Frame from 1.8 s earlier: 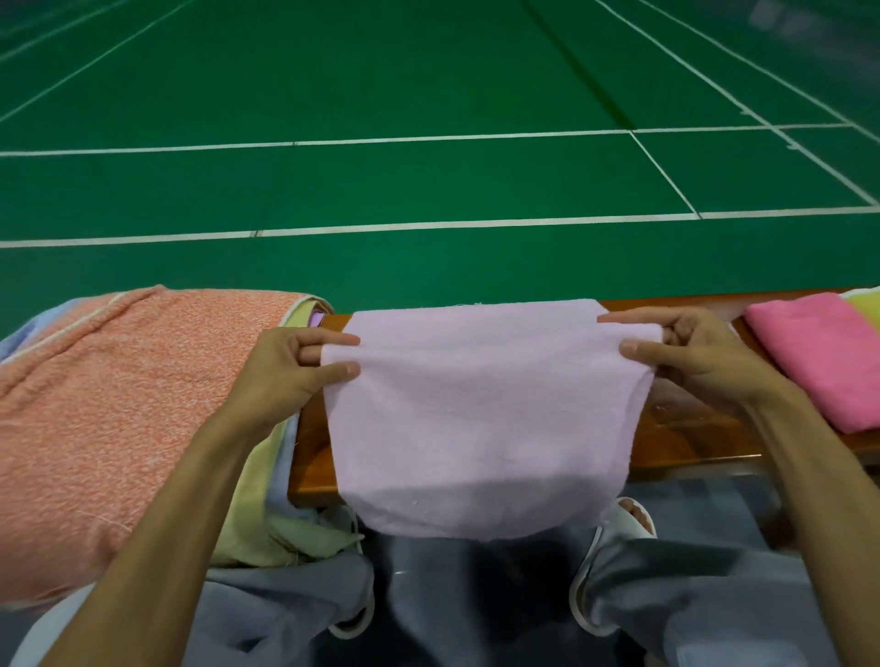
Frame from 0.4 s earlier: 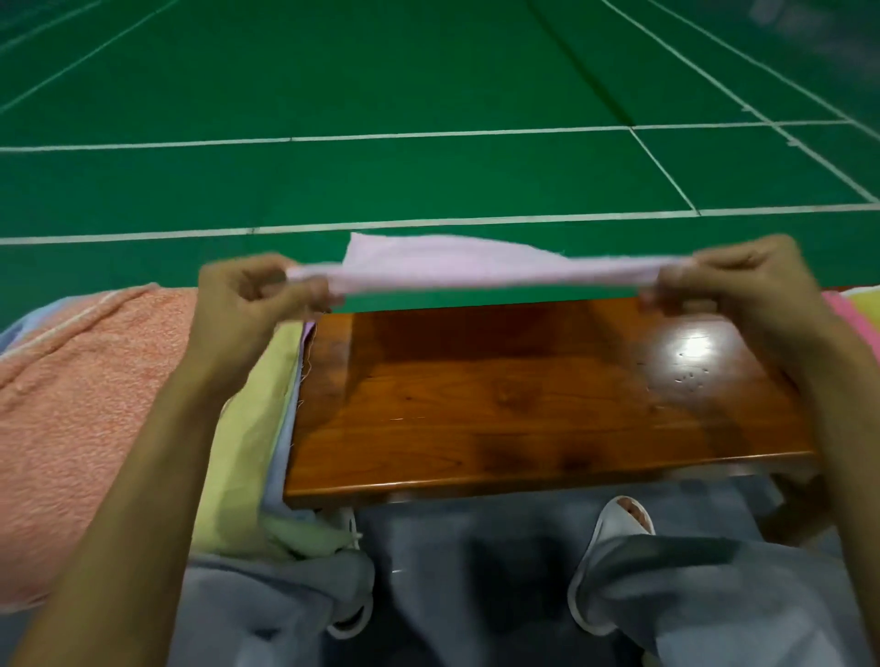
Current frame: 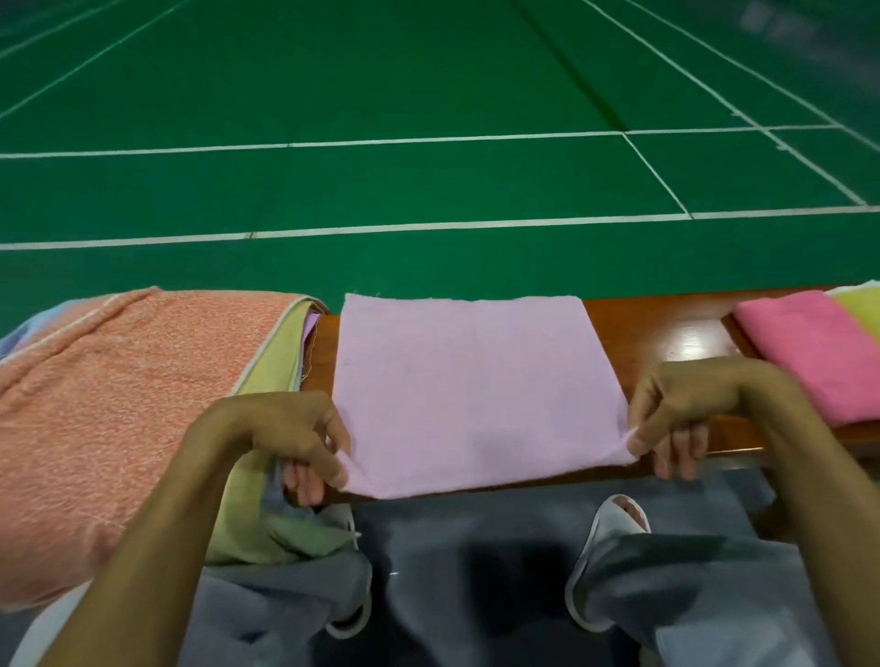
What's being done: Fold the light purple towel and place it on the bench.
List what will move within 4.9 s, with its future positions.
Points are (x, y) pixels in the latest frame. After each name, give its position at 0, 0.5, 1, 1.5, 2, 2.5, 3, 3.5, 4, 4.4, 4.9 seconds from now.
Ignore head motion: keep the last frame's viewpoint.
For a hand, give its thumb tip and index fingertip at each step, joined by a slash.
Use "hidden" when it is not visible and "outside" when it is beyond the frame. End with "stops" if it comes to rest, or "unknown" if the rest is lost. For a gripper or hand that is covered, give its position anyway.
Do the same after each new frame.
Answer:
light purple towel: (474, 392) (477, 400) (479, 401) (480, 401) (482, 399) (478, 406) (480, 359) (472, 368) (474, 377) (469, 377) (478, 376)
left hand: (343, 484)/(337, 485) (426, 357)/(419, 333) (395, 376)/(371, 332) (383, 372)/(338, 347) (369, 360)/(345, 374) (346, 345)/(350, 327) (340, 288)/(336, 312) (355, 411)/(356, 402) (438, 345)/(426, 308) (409, 357)/(399, 320) (440, 356)/(421, 310)
right hand: (631, 450)/(632, 459) (516, 345)/(517, 324) (555, 361)/(564, 320) (576, 347)/(605, 320) (586, 354)/(606, 357) (611, 340)/(597, 314) (624, 274)/(623, 291) (622, 394)/(601, 382) (520, 343)/(524, 310) (516, 354)/(522, 314) (567, 333)/(604, 338)

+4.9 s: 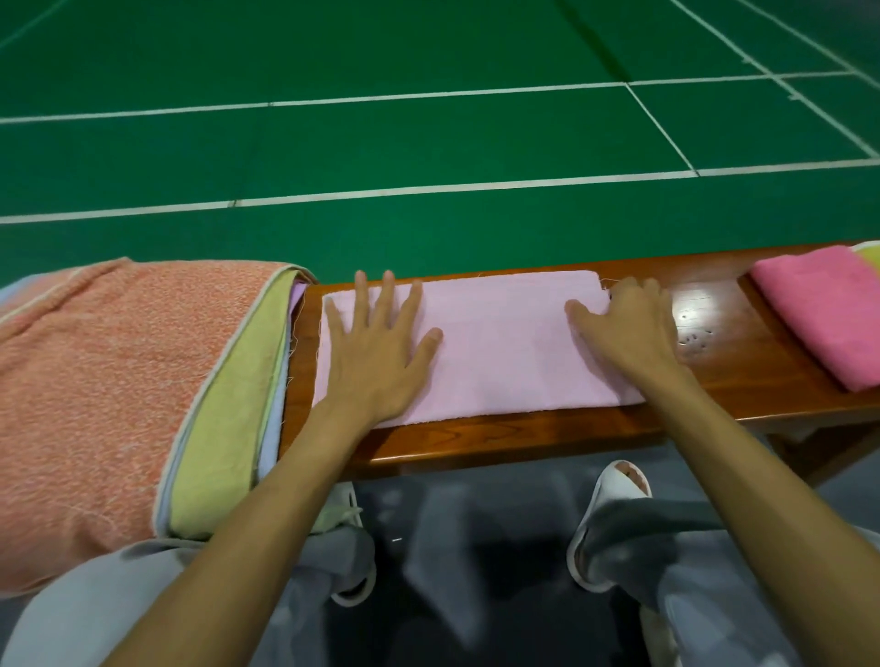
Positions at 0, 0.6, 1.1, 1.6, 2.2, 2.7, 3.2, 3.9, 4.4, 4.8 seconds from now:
light purple towel: (478, 347) (532, 349) (454, 362) (436, 356) (447, 356) (448, 355) (444, 370) (440, 344) stops
left hand: (437, 327)/(415, 277) (502, 310)/(485, 271) (443, 331)/(431, 304) (395, 316)/(366, 294) (423, 363)/(397, 305) (430, 395)/(418, 327) (390, 419)/(399, 404) (375, 307)/(352, 316) (412, 343)/(399, 308) (383, 331)/(356, 344)
right hand: (573, 299)/(612, 303) (618, 253)/(621, 236) (461, 279)/(475, 213) (482, 316)/(479, 257) (481, 350)/(485, 296) (477, 381)/(477, 310) (518, 418)/(497, 405) (499, 299)/(523, 305) (466, 343)/(470, 300) (502, 330)/(505, 287)

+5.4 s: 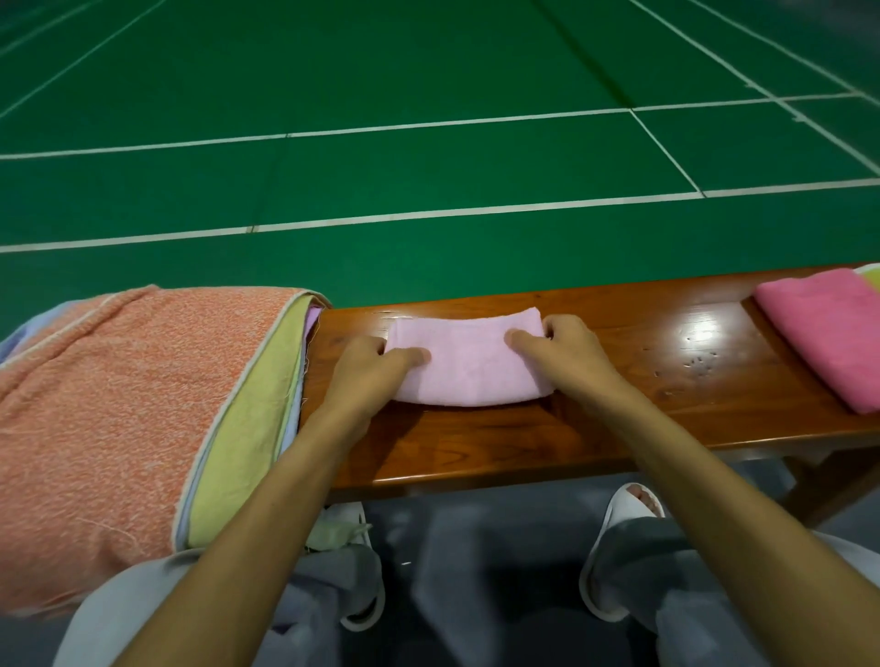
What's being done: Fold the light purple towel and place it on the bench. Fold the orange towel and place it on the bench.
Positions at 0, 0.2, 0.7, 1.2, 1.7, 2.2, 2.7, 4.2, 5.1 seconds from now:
light purple towel: (467, 359) (473, 352) (559, 332) (775, 308) (792, 337) (778, 341) stops
orange towel: (118, 426) (118, 426) (118, 426) (118, 426) (118, 426) (118, 426) (118, 426) (25, 468) (483, 406)
left hand: (425, 348)/(408, 347) (424, 341)/(407, 327) (491, 305)/(517, 297) (721, 272)/(728, 261) (798, 362)/(776, 315) (794, 361)/(778, 311) (438, 363)/(419, 314) outside (334, 359)/(346, 374)
right hand: (508, 332)/(523, 351) (519, 334)/(529, 328) (614, 326)/(595, 303) (818, 313)/(821, 301) (818, 351)/(823, 314) (817, 333)/(821, 288) (465, 358)/(477, 303) (219, 344)/(228, 357) (585, 305)/(584, 318)

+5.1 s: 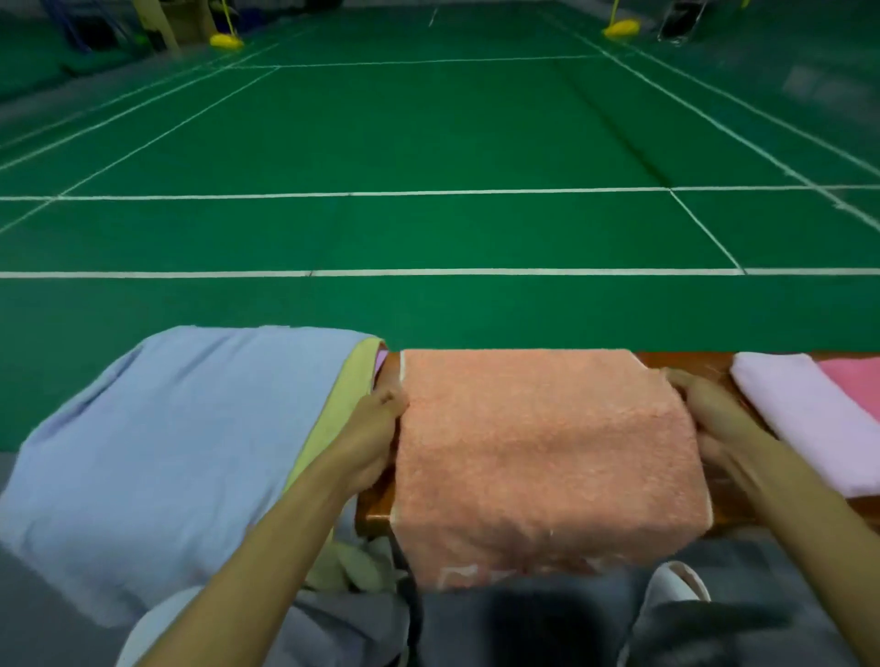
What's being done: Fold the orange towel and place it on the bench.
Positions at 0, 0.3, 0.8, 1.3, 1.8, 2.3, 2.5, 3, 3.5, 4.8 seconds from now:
orange towel: (543, 454) (542, 444) (528, 455) (536, 454) (542, 456) (558, 460) (553, 460) (554, 457) (545, 311) (537, 443)
left hand: (405, 397)/(415, 412) (400, 408)/(406, 424) (507, 432)/(494, 383) (470, 418)/(443, 379) (434, 410)/(419, 430) (423, 394)/(430, 365) (422, 393)/(424, 376) (420, 372)/(420, 382) (406, 265)/(410, 273) (518, 446)/(507, 394)
right hand: (641, 369)/(639, 381) (628, 413)/(639, 386) (543, 438)/(546, 380) (607, 416)/(619, 376) (642, 422)/(652, 428) (688, 414)/(664, 368) (677, 415)/(661, 377) (695, 374)/(678, 374) (726, 260)/(713, 252) (530, 448)/(525, 399)

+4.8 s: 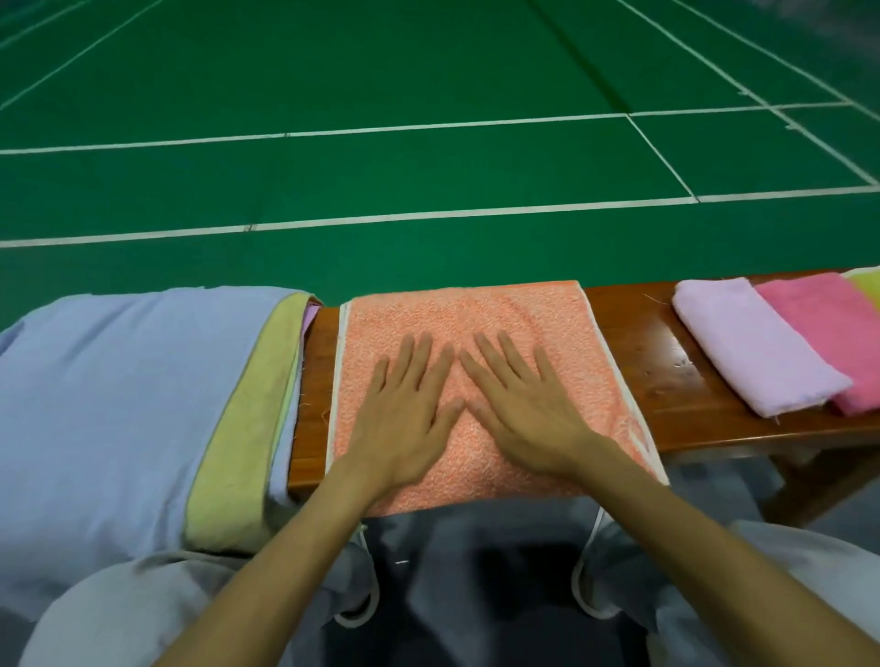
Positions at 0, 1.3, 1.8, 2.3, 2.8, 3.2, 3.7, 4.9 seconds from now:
orange towel: (474, 392) (483, 392) (480, 389) (486, 354) (489, 337) (481, 243) (479, 390) (483, 384)
left hand: (458, 396)/(445, 343) (368, 376)/(330, 362) (363, 354)/(355, 339) (341, 331)/(340, 314) (341, 303)/(335, 295) (326, 244)/(291, 209) (356, 458)/(346, 423) (449, 360)/(428, 314)
right hand: (470, 396)/(465, 347) (584, 343)/(597, 338) (598, 333)/(590, 318) (647, 290)/(625, 265) (640, 285)/(638, 260) (625, 221)/(644, 204) (655, 385)/(637, 373) (571, 331)/(611, 320)

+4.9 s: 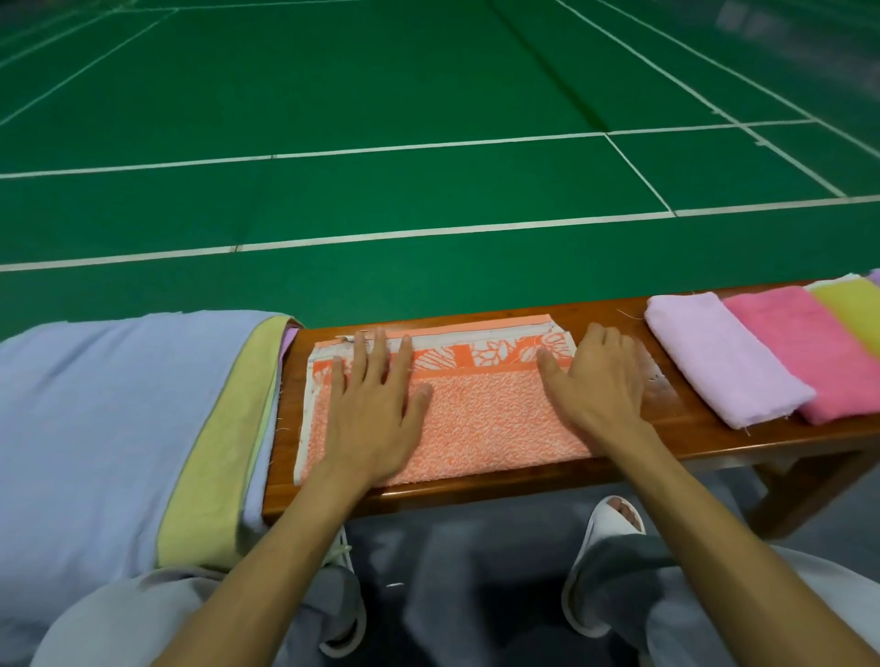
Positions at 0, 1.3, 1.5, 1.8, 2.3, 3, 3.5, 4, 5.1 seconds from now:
orange towel: (461, 402) (422, 402) (411, 404) (396, 405) (403, 406) (424, 416) (424, 390) (426, 381) (422, 388)
left hand: (425, 379)/(405, 333) (394, 402)/(389, 364) (374, 416)/(381, 366) (333, 369)/(294, 313) (392, 415)/(385, 361) (389, 518)/(404, 423) (370, 373)/(372, 402) (396, 351)/(386, 312) (358, 370)/(327, 383)
right hand: (546, 346)/(585, 335) (449, 354)/(452, 307) (466, 357)/(455, 314) (447, 351)/(454, 306) (424, 403)/(424, 348) (476, 503)/(452, 411) (469, 356)/(470, 365) (468, 344)/(481, 324) (481, 338)/(501, 314)

